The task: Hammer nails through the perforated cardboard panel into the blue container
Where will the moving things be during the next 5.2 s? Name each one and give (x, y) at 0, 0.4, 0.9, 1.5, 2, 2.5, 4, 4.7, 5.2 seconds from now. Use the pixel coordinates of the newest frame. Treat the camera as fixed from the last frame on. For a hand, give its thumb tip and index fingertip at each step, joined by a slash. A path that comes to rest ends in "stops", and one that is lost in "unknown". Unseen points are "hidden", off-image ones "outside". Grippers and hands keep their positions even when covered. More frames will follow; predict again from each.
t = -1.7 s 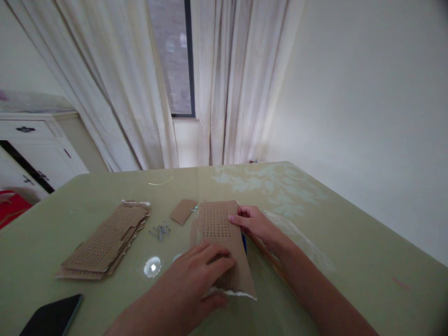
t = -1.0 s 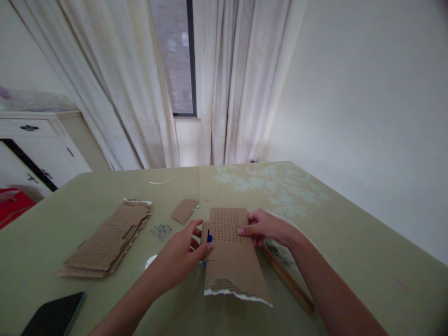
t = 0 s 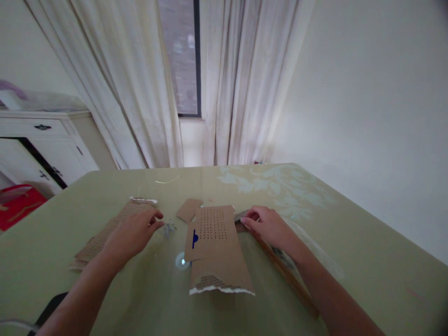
wooden-handled hammer: (268, 251) (266, 247) (267, 247) (272, 239) (265, 251) (264, 255) (262, 245) (255, 227) (252, 225)
small steel nail: hidden hidden (165, 229) (197, 222) (201, 236) stops
left hand: (167, 222)/(165, 221) (165, 230)/(156, 233) (167, 234)/(161, 234) (196, 222)/(196, 221) (201, 236)/(202, 238) (201, 235)/(203, 236) (203, 241)/(201, 246) (201, 242)/(200, 248) (203, 241)/(197, 251)
right hand: (242, 219)/(245, 224) (247, 230)/(251, 225) (248, 228)/(250, 221) (249, 209)/(250, 214) (236, 219)/(239, 227) (234, 223)/(239, 232) (238, 221)/(238, 231) (226, 218)/(221, 219) (228, 219)/(219, 218)

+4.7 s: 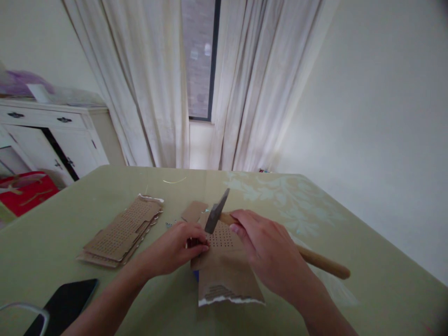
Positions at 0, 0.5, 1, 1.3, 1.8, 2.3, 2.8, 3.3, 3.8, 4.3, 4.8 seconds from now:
wooden-handled hammer: (270, 240) (265, 239) (264, 241) (268, 245) (266, 247) (268, 255) (269, 251) (266, 249) (269, 229) (264, 240) (263, 242)
left hand: (206, 248)/(204, 254) (208, 247)/(201, 257) (206, 248)/(200, 258) (206, 249)/(198, 260) (205, 251)/(202, 259) (204, 250)/(205, 257) (206, 261)/(205, 251) (208, 266)/(208, 244) (203, 234)/(198, 216) (207, 234)/(201, 235) (207, 233)/(200, 233)
right hand: (235, 227)/(229, 227) (236, 228)/(228, 226) (236, 231)/(225, 224) (237, 232)/(227, 227) (236, 237)/(226, 233) (234, 243)/(226, 243) (236, 240)/(227, 237) (235, 240)/(227, 240) (250, 215)/(251, 217) (234, 231)/(243, 230) (231, 241)/(239, 232)

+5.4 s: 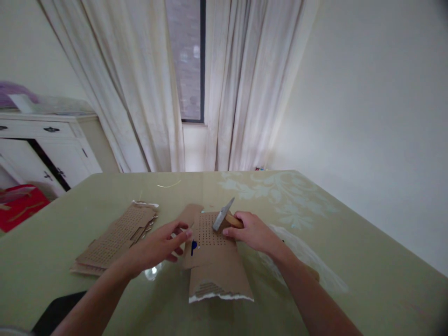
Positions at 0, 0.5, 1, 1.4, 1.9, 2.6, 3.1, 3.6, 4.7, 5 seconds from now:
wooden-handled hammer: (258, 238) (261, 239) (261, 237) (262, 239) (267, 239) (267, 239) (259, 235) (258, 236) (265, 238) (272, 239)
small steel nail: hidden hidden (168, 233) (196, 226) (204, 238) (204, 238) (204, 239) (205, 240) (203, 246) (203, 246)
left hand: (191, 230)/(188, 232) (169, 232)/(161, 237) (173, 230)/(165, 233) (197, 226)/(196, 225) (205, 239)/(204, 243) (204, 240)/(203, 244) (203, 244)/(202, 249) (204, 244)/(203, 250) (207, 261)/(208, 240) (170, 221)/(173, 221)
right hand: (225, 231)/(236, 231) (228, 220)/(237, 226) (227, 220)/(236, 227) (227, 221)/(236, 229) (228, 229)/(232, 234) (229, 227)/(232, 230) (223, 224)/(224, 226) (221, 228)/(221, 227) (226, 233)/(229, 236) (232, 232)/(235, 237)

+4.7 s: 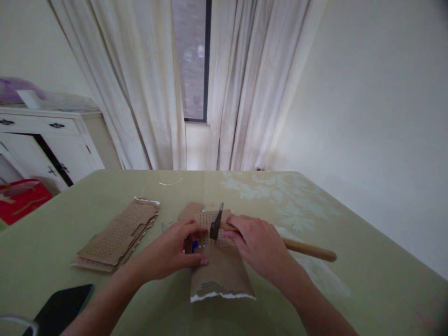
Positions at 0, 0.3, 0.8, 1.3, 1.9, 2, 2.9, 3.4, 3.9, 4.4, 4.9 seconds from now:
small steel nail: hidden hidden hidden (160, 222) (208, 235) (207, 238) stops
left hand: (207, 260)/(208, 239) (171, 218)/(173, 219) (163, 232)/(155, 233) (161, 222)/(160, 223) (207, 233)/(205, 236) (206, 235)/(205, 238) (206, 238)/(207, 243) (206, 238)/(207, 241) (206, 239)/(207, 243) stops
right hand: (227, 232)/(229, 235) (233, 232)/(236, 237) (232, 233)/(236, 238) (232, 233)/(236, 239) (232, 232)/(235, 238) (232, 233)/(235, 238) (233, 233)/(235, 238) (233, 233)/(235, 237) (233, 233)/(235, 237) (231, 224)/(232, 228) (228, 222)/(226, 223)

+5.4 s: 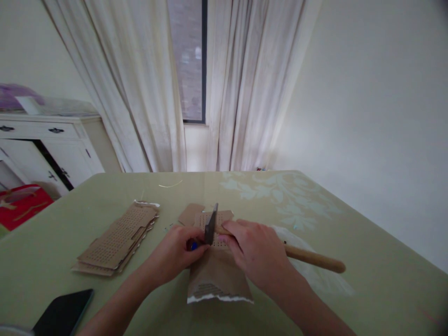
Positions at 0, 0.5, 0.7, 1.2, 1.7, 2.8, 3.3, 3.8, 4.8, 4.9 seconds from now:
wooden-handled hammer: (268, 246) (264, 245) (267, 242) (278, 243) (278, 246) (278, 245) (278, 246) (277, 245) (278, 243) (277, 240)
small steel nail: hidden hidden hidden hidden hidden (205, 232) (212, 239) stops
left hand: (207, 244)/(208, 251) (213, 258)/(210, 248) (213, 259)/(211, 246) (193, 232)/(196, 224) (171, 238)/(165, 237) (203, 229)/(202, 234) (210, 237)/(208, 249) stops
right hand: (225, 231)/(226, 235) (221, 237)/(226, 243) (222, 233)/(225, 238) (233, 236)/(238, 243) (233, 236)/(238, 245) (233, 236)/(237, 243) (233, 236)/(237, 242) (232, 236)/(237, 243) (232, 233)/(237, 239) (231, 228)/(234, 232)

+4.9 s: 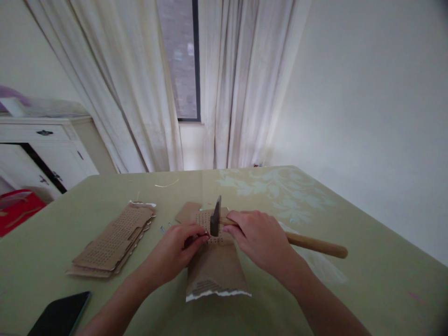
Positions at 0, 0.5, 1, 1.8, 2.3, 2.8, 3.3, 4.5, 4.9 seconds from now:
small steel nail: hidden hidden hidden hidden hidden hidden (165, 231) (212, 236) (212, 237)
left hand: (208, 235)/(204, 247) (208, 237)/(207, 248) (208, 238)/(206, 250) (216, 258)/(211, 246) (212, 252)/(210, 235) (164, 229)/(157, 233) (169, 230)/(164, 228) (211, 236)/(212, 240) (212, 237)/(213, 240)
right hand: (227, 223)/(231, 228) (225, 221)/(224, 222) (224, 226)/(225, 229) (223, 233)/(227, 239) (232, 230)/(236, 235) stops

